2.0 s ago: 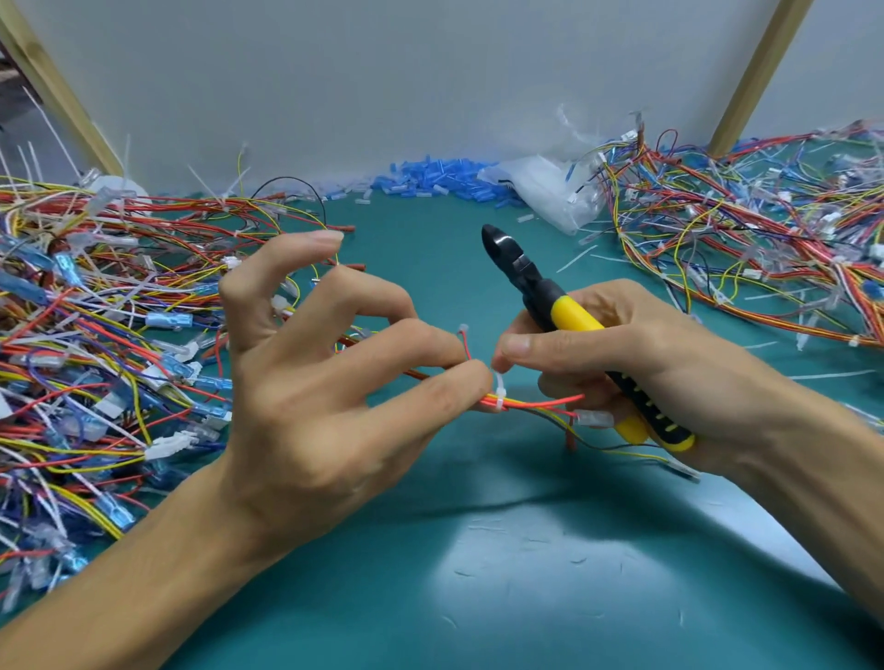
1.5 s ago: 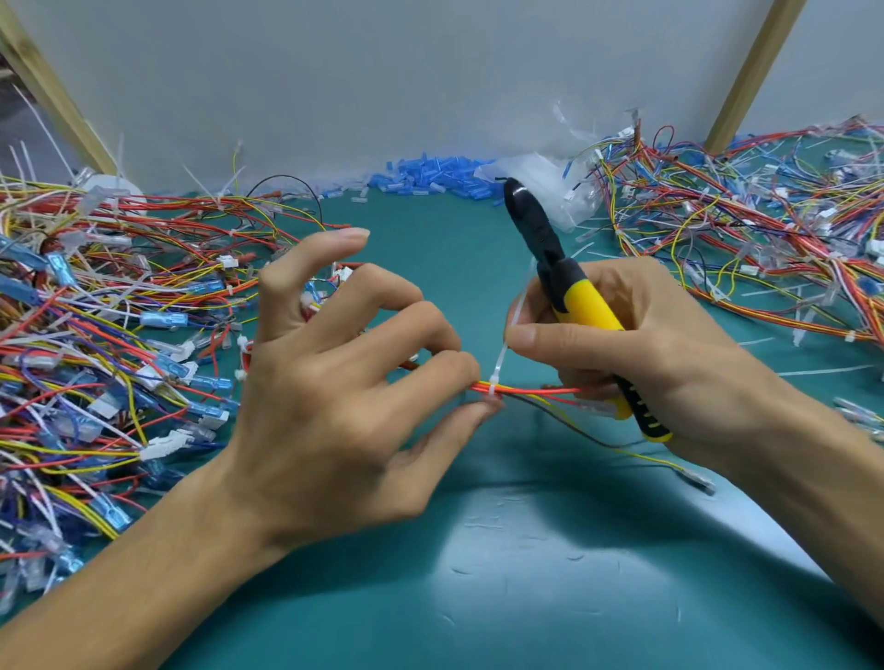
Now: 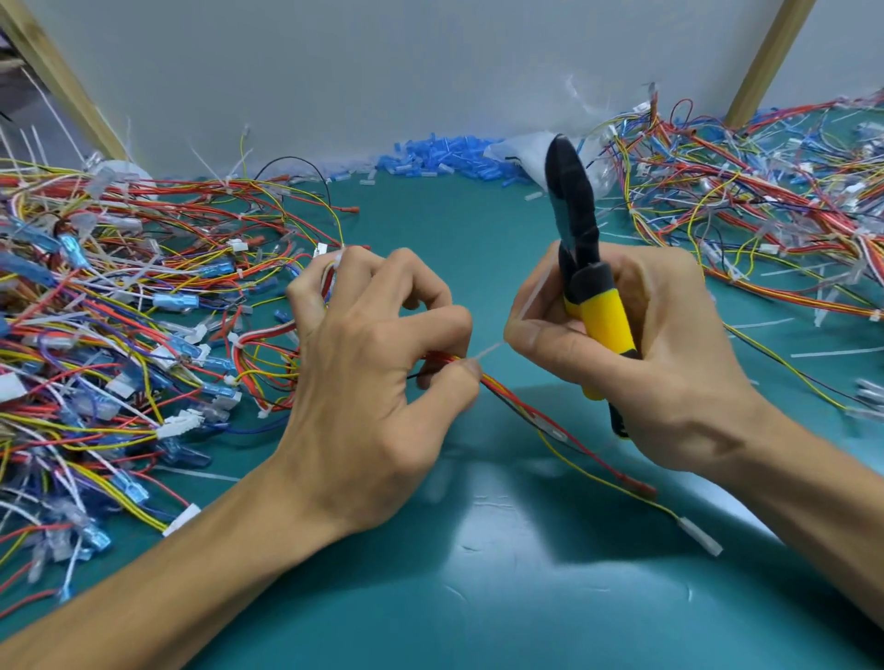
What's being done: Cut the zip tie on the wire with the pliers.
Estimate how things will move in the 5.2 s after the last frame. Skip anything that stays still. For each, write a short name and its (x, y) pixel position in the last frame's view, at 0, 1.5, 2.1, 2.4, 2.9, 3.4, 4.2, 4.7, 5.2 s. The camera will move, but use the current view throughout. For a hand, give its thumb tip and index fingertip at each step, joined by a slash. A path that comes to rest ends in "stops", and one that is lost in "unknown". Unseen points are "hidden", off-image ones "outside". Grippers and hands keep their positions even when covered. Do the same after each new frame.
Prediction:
yellow and black cutting pliers: (597, 301) (555, 314) (554, 332) (558, 324) (552, 328) (552, 336) (554, 333) (553, 333) (548, 343)
multicolored wire harness: (449, 363) (425, 280) (440, 291) (431, 287) (418, 279) (432, 292) (432, 295) (438, 301) (453, 318)
left hand: (466, 352)/(443, 376) (432, 275)/(414, 324) (452, 294)/(430, 332) (441, 288)/(410, 327) (427, 275)/(398, 319) (433, 284)/(405, 330) (428, 291)/(397, 338) (438, 292)/(404, 342) (458, 313)/(422, 351)
right hand: (509, 334)/(526, 347) (518, 379)/(491, 343) (560, 418)/(513, 389) (591, 435)/(527, 396) (597, 422)/(524, 410) (596, 427)/(525, 415) (598, 424)/(522, 408) (604, 426)/(519, 413) (593, 431)/(519, 419)

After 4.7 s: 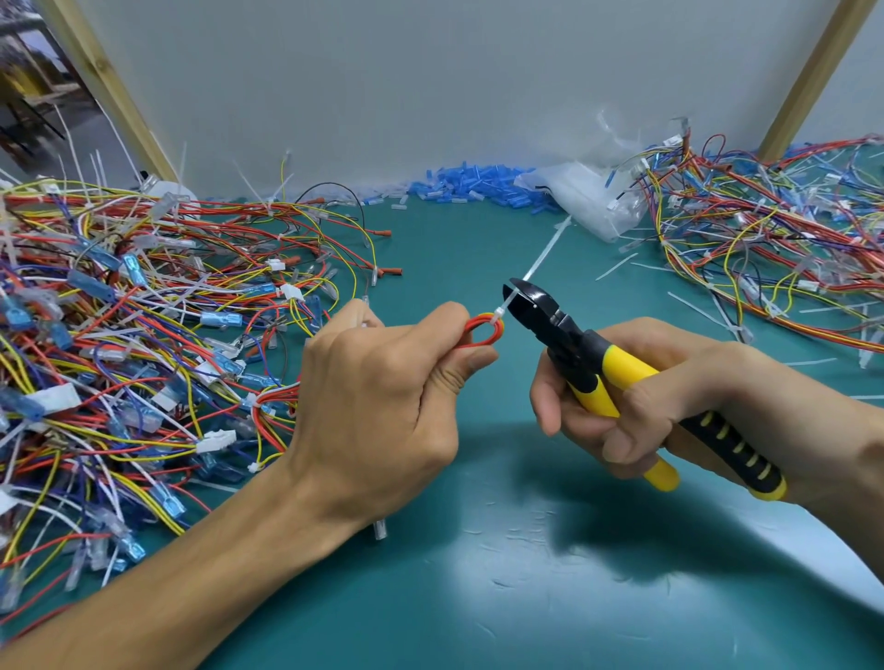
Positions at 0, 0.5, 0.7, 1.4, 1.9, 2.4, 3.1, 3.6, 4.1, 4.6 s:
yellow and black cutting pliers: (598, 369) (591, 378) (589, 379) (585, 389) (586, 387) (588, 386) (590, 379) (588, 390) (591, 397) (590, 398)
multicolored wire harness: (479, 330) (494, 348) (493, 349) (489, 351) (486, 348) (490, 352) (483, 342) (486, 346) (488, 353) (488, 354)
left hand: (480, 322)/(445, 369) (498, 343)/(463, 379) (495, 348)/(455, 385) (479, 339)/(444, 386) (446, 347)/(459, 369) (452, 345)/(459, 377) (477, 327)/(450, 369) (453, 334)/(448, 374) (455, 338)/(456, 373) (468, 337)/(453, 381)
right hand: (653, 467)/(562, 448) (640, 471)/(560, 453) (617, 487)/(558, 454) (572, 444)/(568, 433) (594, 405)/(609, 392) (587, 398)/(610, 395) (600, 409)/(610, 380) (585, 429)/(600, 397) (603, 416)/(620, 399) (603, 421)/(623, 399)

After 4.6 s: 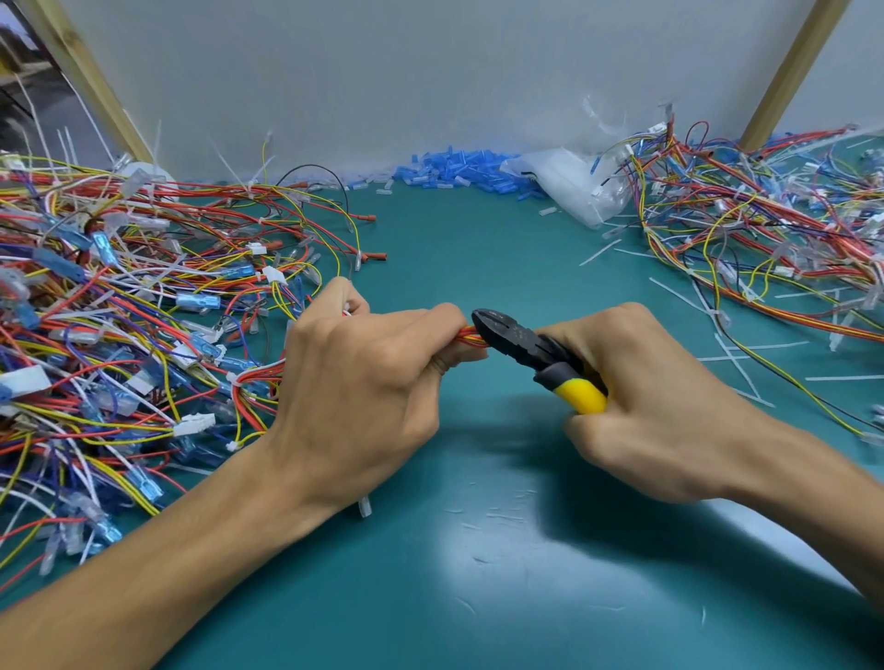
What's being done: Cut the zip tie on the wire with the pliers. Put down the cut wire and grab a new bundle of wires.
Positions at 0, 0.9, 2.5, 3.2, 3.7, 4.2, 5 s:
yellow and black cutting pliers: (569, 378) (661, 259) (662, 278) (808, 173) outside (708, 146) (702, 232)
multicolored wire harness: (470, 336) (521, 273) (566, 360) (561, 282) (793, 236) (831, 302) (780, 233)
left hand: (449, 318)/(434, 363) (478, 338)/(462, 252) (484, 399)/(544, 387) (541, 403)/(549, 408) (756, 417)/(790, 430) outside (118, 167)/(121, 172)
right hand: (582, 400)/(601, 378) (600, 253)/(594, 284) (569, 266)/(574, 266) (713, 176)/(737, 170) outside (713, 166)/(745, 161) (647, 211)/(655, 252)

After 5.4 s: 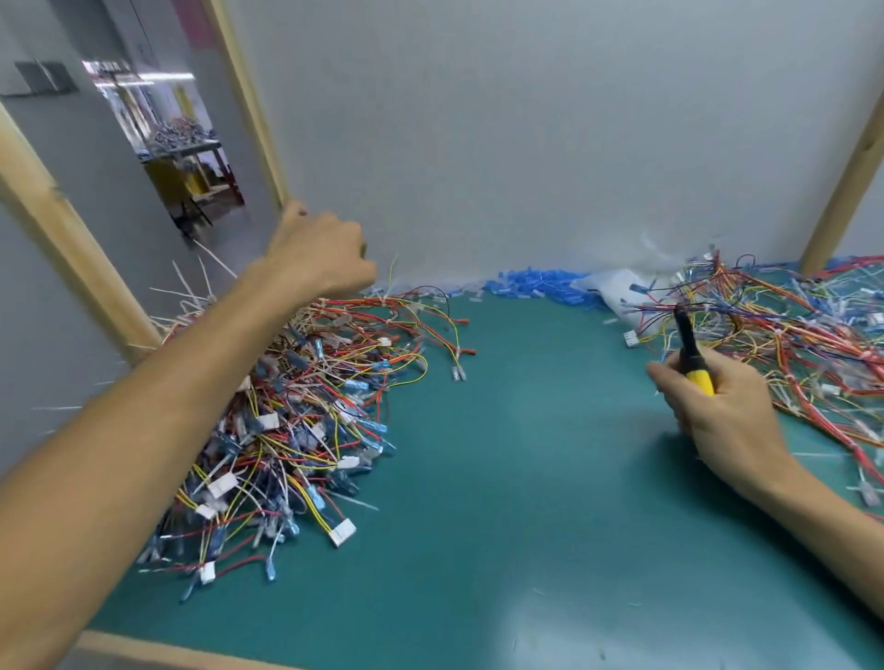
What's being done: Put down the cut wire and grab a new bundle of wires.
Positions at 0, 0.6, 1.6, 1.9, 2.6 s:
yellow and black cutting pliers: (696, 373) (722, 360) (739, 369) (643, 430) (740, 356)
multicolored wire harness with long zip ties: (311, 311) (320, 188) (476, 273) (437, 327) (493, 318)
left hand: (363, 262)/(345, 275) (347, 147)/(341, 136) (500, 263)/(518, 264) (527, 381)/(560, 373) (375, 355)/(396, 284)
right hand: (648, 366)/(665, 389) (670, 347)/(687, 375) (686, 334)/(675, 344) (584, 425)/(574, 396) (681, 329)/(684, 347)

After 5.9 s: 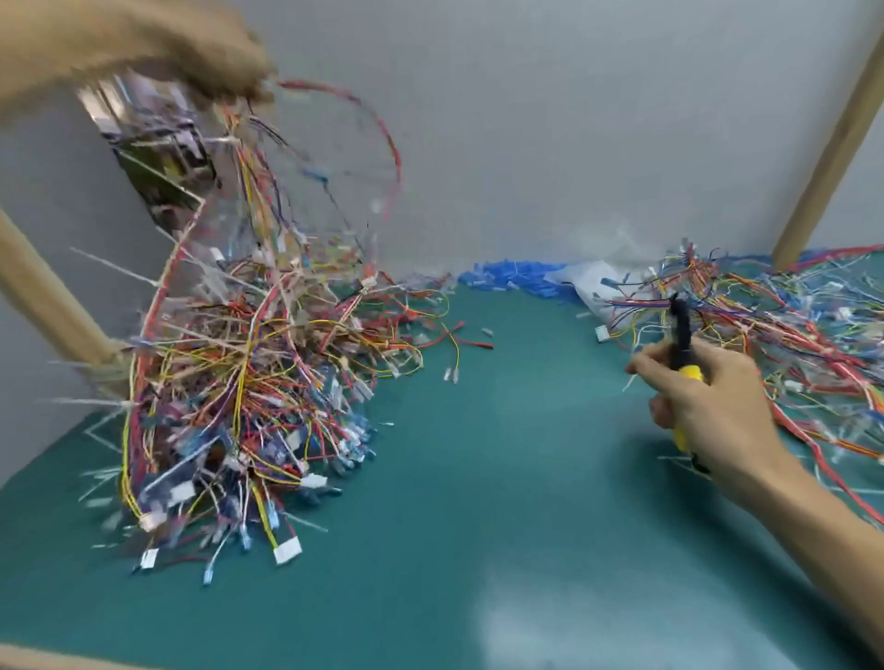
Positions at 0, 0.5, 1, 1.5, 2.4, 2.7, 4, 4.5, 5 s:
yellow and black cutting pliers: (687, 370) (693, 366) (691, 369) (631, 400) (634, 400) (618, 408) hidden (605, 413) hidden
multicolored wire harness with long zip ties: hidden hidden (366, 262) (525, 348) (568, 395) (555, 402) (551, 421) (554, 425) hidden
right hand: (636, 355)/(640, 368) (644, 354)/(652, 368) (643, 357)/(640, 375) (588, 378)/(557, 387) (567, 401)/(573, 404) (562, 408)/(557, 408) unknown

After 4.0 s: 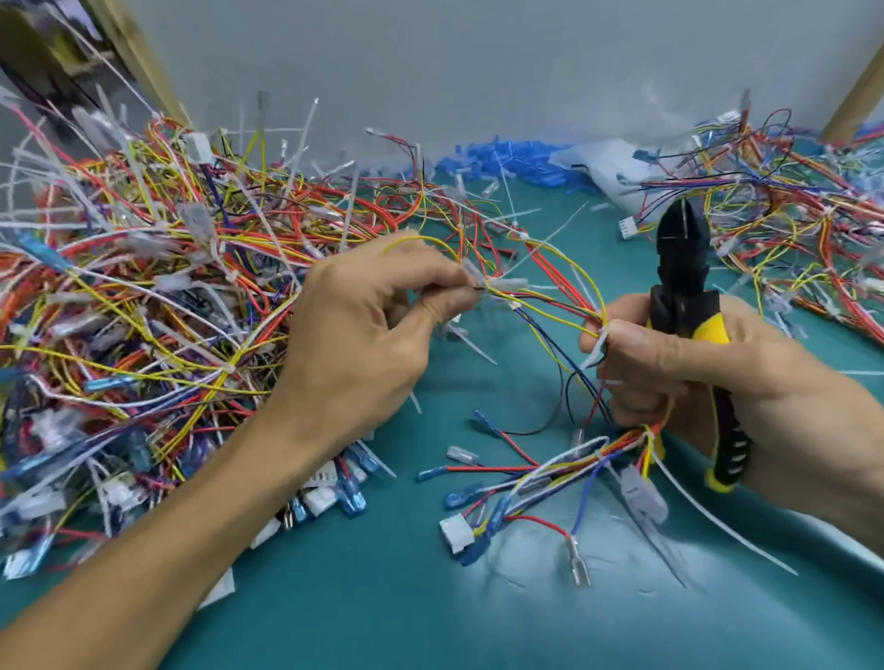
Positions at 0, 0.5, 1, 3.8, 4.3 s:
yellow and black cutting pliers: hidden (690, 331) hidden outside hidden
multicolored wire harness with long zip ties: (594, 345) (603, 352) hidden outside hidden

